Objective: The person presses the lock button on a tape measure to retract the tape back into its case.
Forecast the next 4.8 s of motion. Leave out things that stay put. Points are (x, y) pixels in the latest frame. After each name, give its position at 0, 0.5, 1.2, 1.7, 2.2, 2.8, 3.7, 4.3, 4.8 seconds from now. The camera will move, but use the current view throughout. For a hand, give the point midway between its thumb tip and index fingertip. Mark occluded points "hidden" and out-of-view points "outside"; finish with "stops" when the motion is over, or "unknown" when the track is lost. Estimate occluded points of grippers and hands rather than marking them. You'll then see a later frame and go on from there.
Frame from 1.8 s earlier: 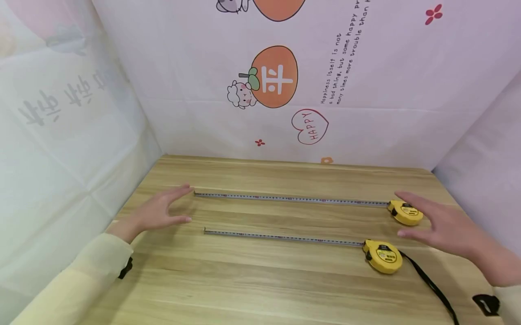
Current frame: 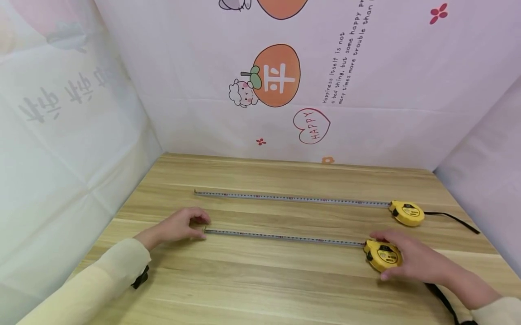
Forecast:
yellow tape measure: (383, 255) (382, 256) (382, 256) (382, 250) (390, 237) (393, 222) (398, 204) (400, 201) (404, 201)
left hand: (215, 231) (214, 232) (213, 231) (213, 228) (214, 223) (214, 210) (213, 187) (212, 176) (211, 172)
right hand: (379, 255) (376, 258) (375, 257) (377, 251) (384, 238) (389, 223) (396, 205) stops

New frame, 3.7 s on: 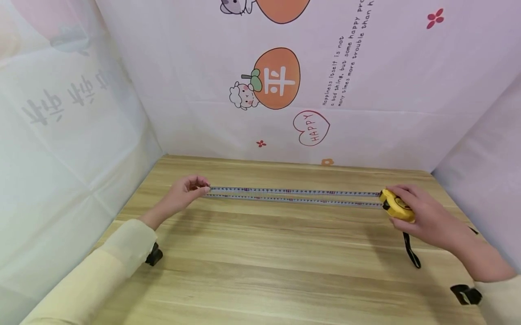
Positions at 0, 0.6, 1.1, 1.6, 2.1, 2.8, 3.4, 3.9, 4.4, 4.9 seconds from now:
left hand: (214, 189) (213, 177) (212, 173) (212, 173) (212, 173) (211, 174) stops
right hand: (395, 205) (396, 203) (398, 202) (396, 209) (395, 215) (393, 219) (393, 215) (397, 207) stops

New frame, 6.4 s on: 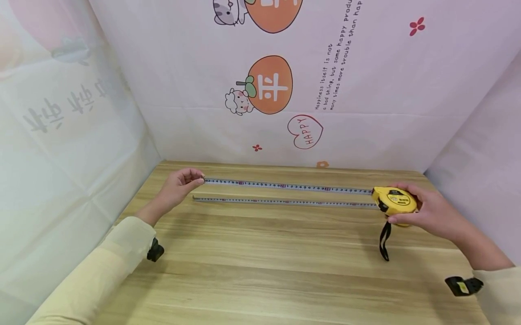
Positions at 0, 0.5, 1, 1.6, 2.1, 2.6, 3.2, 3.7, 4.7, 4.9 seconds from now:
yellow tape measure: (396, 201) (392, 202) (390, 202) (385, 202) (381, 201) (379, 199) (376, 199) (374, 200) (368, 200) (368, 200)
left hand: (209, 180) (209, 181) (212, 181) (218, 183) (222, 185) (223, 184) (225, 185) (227, 184) stops
right hand: (393, 202) (391, 203) (390, 203) (385, 204) (381, 204) (380, 202) (376, 202) (375, 202) (369, 202) (369, 202)

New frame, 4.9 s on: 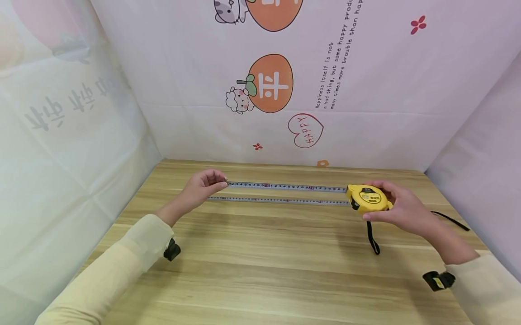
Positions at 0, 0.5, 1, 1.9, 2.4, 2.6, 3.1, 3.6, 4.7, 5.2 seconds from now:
yellow tape measure: (368, 199) (367, 198) (366, 198) (363, 198) (361, 198) (360, 198) (357, 199) (357, 199) (351, 198) (349, 198)
left hand: (231, 183) (233, 184) (234, 185) (237, 186) (239, 186) (239, 185) (241, 186) (243, 186) stops
right hand: (369, 200) (368, 201) (367, 201) (364, 200) (362, 200) (361, 200) (358, 201) (357, 202) (352, 199) (350, 200)

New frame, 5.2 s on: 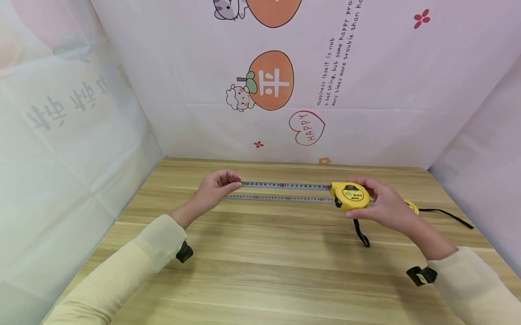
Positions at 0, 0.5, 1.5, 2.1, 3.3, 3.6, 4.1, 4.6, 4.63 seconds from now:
yellow tape measure: (351, 196) (349, 196) (344, 196) (340, 195) (335, 197) (332, 197) (329, 196) stops
left hand: (246, 183) (248, 183) (251, 184) (254, 184) (261, 186) stops
right hand: (352, 198) (350, 198) (345, 198) (341, 197) (335, 198) (333, 198) stops

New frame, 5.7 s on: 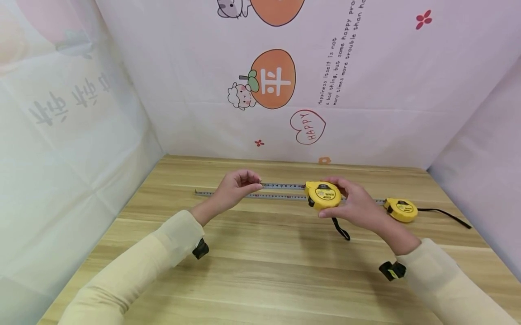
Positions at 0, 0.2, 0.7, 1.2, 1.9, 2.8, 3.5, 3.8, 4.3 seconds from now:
yellow tape measure: (324, 195) (322, 194) (320, 194) (318, 194) (314, 194) (312, 195) (309, 195) stops
left hand: (267, 185) (267, 185) (268, 185) (271, 185) (273, 186) (278, 186) (282, 187) (284, 187) (286, 187)
right hand: (325, 197) (323, 197) (320, 197) (318, 197) (315, 197) (313, 197) (310, 197) stops

